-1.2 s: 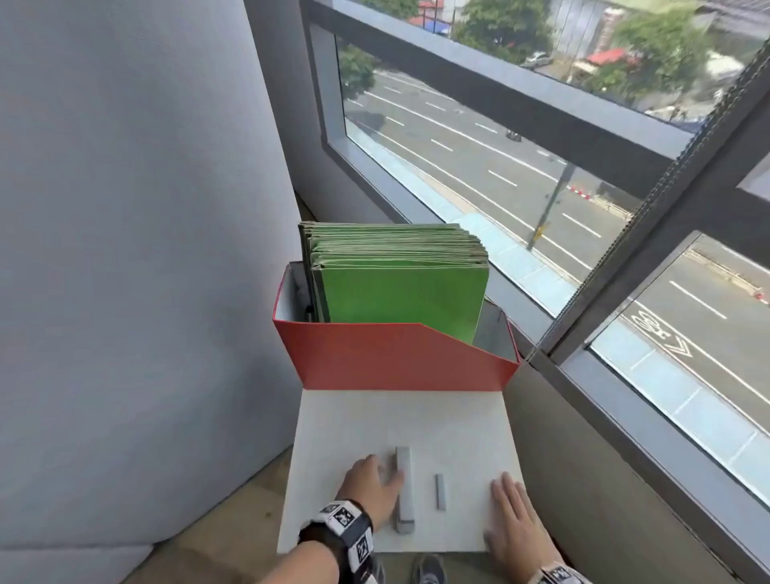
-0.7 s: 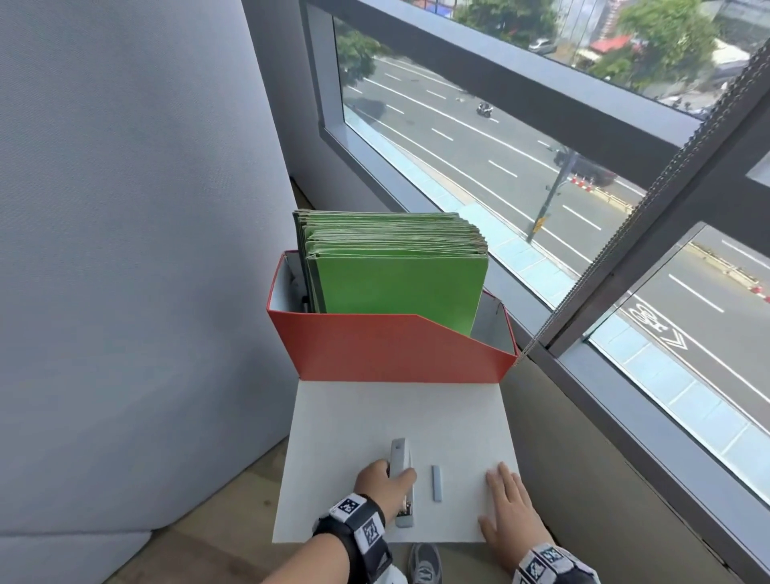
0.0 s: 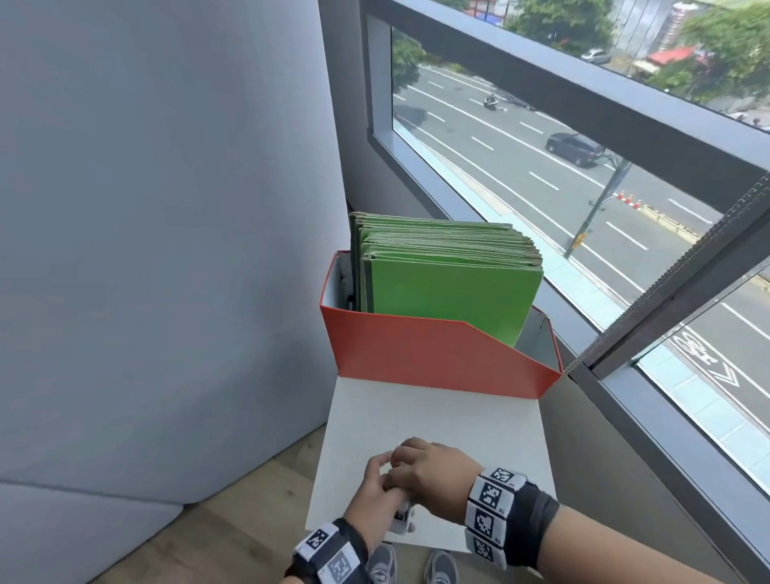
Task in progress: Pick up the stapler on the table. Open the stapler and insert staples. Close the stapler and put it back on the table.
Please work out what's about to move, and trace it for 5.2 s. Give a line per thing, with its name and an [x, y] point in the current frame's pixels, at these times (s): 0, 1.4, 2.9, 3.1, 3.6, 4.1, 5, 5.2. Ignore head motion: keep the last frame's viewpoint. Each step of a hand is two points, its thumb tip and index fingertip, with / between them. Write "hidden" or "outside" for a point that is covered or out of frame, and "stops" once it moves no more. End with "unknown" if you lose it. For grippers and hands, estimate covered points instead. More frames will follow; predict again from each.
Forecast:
light grey stapler: [401, 503] [431, 413] [418, 441] [422, 437] [424, 435] [424, 435] [437, 450] [440, 441]
strip of staples: [470, 492] [470, 492] [460, 471] [433, 473] [430, 472] hidden hidden hidden
left hand: [415, 493]/[404, 462] [416, 397]/[449, 432] [406, 407]/[431, 436] [412, 403]/[436, 432] [416, 399]/[439, 431] [415, 400]/[438, 433] [423, 431]/[456, 459] [433, 466]/[450, 472]
right hand: [408, 488]/[388, 481] [438, 364]/[425, 343] [460, 487]/[463, 452] [433, 488]/[431, 444] [431, 489]/[425, 447] [430, 483]/[423, 448] [445, 379]/[445, 378] [451, 373]/[453, 369]

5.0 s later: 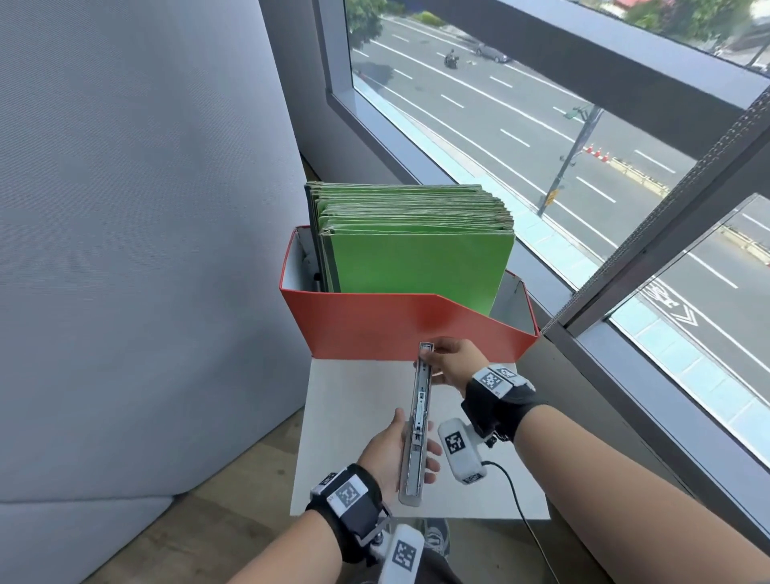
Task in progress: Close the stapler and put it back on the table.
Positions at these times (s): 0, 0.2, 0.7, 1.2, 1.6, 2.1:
light grey stapler: [417, 425] [420, 416] [413, 418] [413, 421] [368, 403] [340, 386]
left hand: [402, 408]/[437, 432] [415, 441]/[432, 445] [395, 391]/[425, 407] [410, 403]/[431, 422] [370, 390]/[381, 399] [338, 383]/[344, 381]
right hand: [422, 353]/[422, 352] [428, 347]/[429, 342] [416, 431]/[405, 408] [409, 450]/[404, 441] [368, 430]/[364, 411] [342, 419]/[344, 399]

